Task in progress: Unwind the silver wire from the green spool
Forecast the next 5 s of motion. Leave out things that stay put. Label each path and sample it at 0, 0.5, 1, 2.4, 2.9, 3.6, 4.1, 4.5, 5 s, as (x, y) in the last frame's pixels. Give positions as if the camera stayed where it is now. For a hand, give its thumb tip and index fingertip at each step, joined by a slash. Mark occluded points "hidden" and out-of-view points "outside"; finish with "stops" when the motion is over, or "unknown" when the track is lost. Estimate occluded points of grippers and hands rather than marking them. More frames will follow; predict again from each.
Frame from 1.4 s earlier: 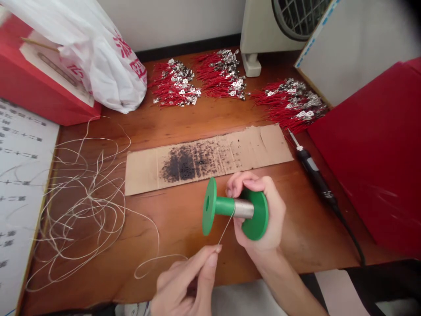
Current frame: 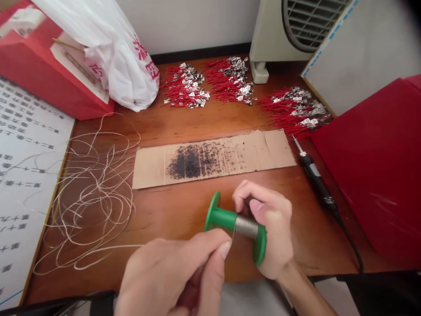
green wire spool: (236, 225) (244, 206) (249, 201) (237, 257) (233, 226) (230, 205) (221, 188) (222, 189) (234, 187)
silver wire: (234, 235) (242, 219) (248, 209) (220, 222) (229, 228) (222, 217) (218, 194) (220, 194) (230, 194)
right hand: (249, 198)/(245, 220) (260, 182)/(253, 200) (265, 175)/(255, 193) (233, 215)/(244, 238) (239, 201)/(234, 220) (247, 193)/(242, 208) (244, 177)/(233, 190) (242, 179)/(232, 190) (254, 167)/(240, 184)

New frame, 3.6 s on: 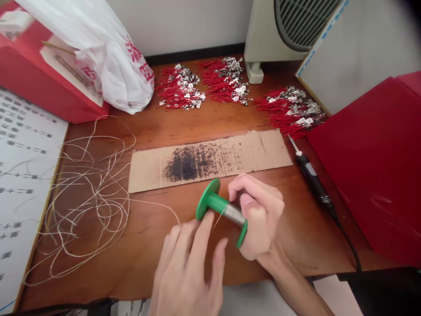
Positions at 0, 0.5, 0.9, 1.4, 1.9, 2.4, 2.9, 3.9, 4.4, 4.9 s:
green wire spool: (225, 209) (216, 191) (217, 192) (229, 190) (233, 189) (236, 191) (224, 233) (225, 202) (236, 193) (236, 195)
silver wire: (218, 220) (213, 198) (216, 197) (225, 197) (227, 199) (177, 194) hidden hidden (225, 217) (179, 215)
left hand: (214, 240)/(211, 218) (209, 207)/(215, 197) (211, 209)/(215, 203) (215, 210)/(219, 199) (223, 208)/(228, 206) (227, 203)/(218, 211) unknown
right hand: (242, 196)/(237, 211) (238, 180)/(228, 194) (237, 182)/(227, 193) (249, 170)/(235, 186) (240, 167)/(235, 178) (235, 167)/(235, 180) (216, 195)/(222, 223) (239, 176)/(230, 197) (247, 166)/(238, 184) (256, 174)/(241, 191)

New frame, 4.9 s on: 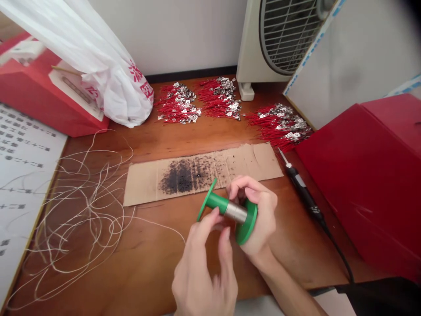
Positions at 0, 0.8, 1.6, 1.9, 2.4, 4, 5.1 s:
green wire spool: (228, 209) (230, 204) (233, 203) (237, 202) (226, 259) (229, 217) (225, 253)
silver wire: (174, 230) (226, 211) (227, 214) (176, 218) (211, 241) hidden (213, 238)
left hand: (223, 233)/(218, 214) (218, 221)/(218, 215) (222, 223)/(227, 220) (221, 225)/(227, 220) (211, 234)/(206, 243) unknown
right hand: (246, 188)/(233, 204) (248, 185)/(237, 199) (240, 180)/(241, 193) (241, 180)/(244, 194) (212, 217)/(229, 230) (238, 187)/(231, 210) (217, 213)/(223, 240)

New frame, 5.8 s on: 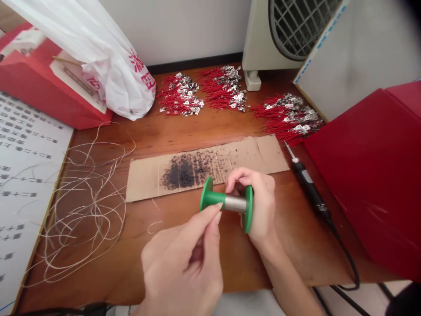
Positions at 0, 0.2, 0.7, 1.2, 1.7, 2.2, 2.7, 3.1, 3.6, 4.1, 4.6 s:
green wire spool: (226, 203) (224, 195) (225, 198) (235, 193) (233, 193) (237, 193) (229, 225) (213, 237) (198, 227) (191, 227) (198, 227)
silver wire: (222, 205) (222, 199) (222, 203) (232, 201) (230, 205) (227, 210) (210, 218) (201, 229) (194, 233) (193, 237) (202, 236)
left hand: (213, 219)/(219, 214) (212, 212)/(218, 206) (214, 217)/(215, 208) (223, 216)/(226, 208) (220, 217)/(225, 207) (222, 220)/(224, 220) (211, 220)/(203, 225) (201, 223)/(193, 234) (190, 228)/(188, 244) (186, 249)/(192, 248) (193, 256)/(195, 249)
right hand: (239, 177)/(228, 196) (242, 174)/(227, 188) (240, 177)/(229, 192) (245, 175)/(238, 185) (239, 177)/(237, 184) (242, 177)/(245, 186) (223, 191)/(236, 204) (208, 201)/(211, 221) (204, 181)/(197, 215) (212, 176)/(199, 220) (226, 168)/(215, 219)

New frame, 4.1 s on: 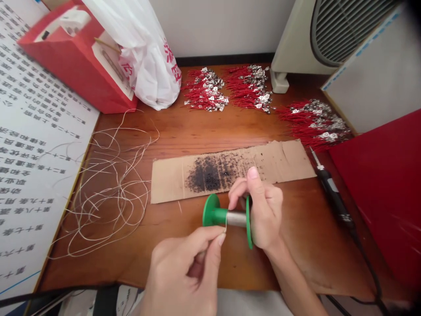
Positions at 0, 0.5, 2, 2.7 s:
green wire spool: (228, 218) (236, 218) (220, 209) (234, 201)
silver wire: (226, 227) (233, 228) (209, 207) (223, 209)
left hand: (219, 238)/(226, 238) (222, 246)/(231, 239) (205, 215)/(216, 206) (211, 223)/(220, 215)
right hand: (251, 170)/(232, 212) (270, 163)/(252, 213) (214, 238)/(214, 204) (235, 211)/(238, 196)

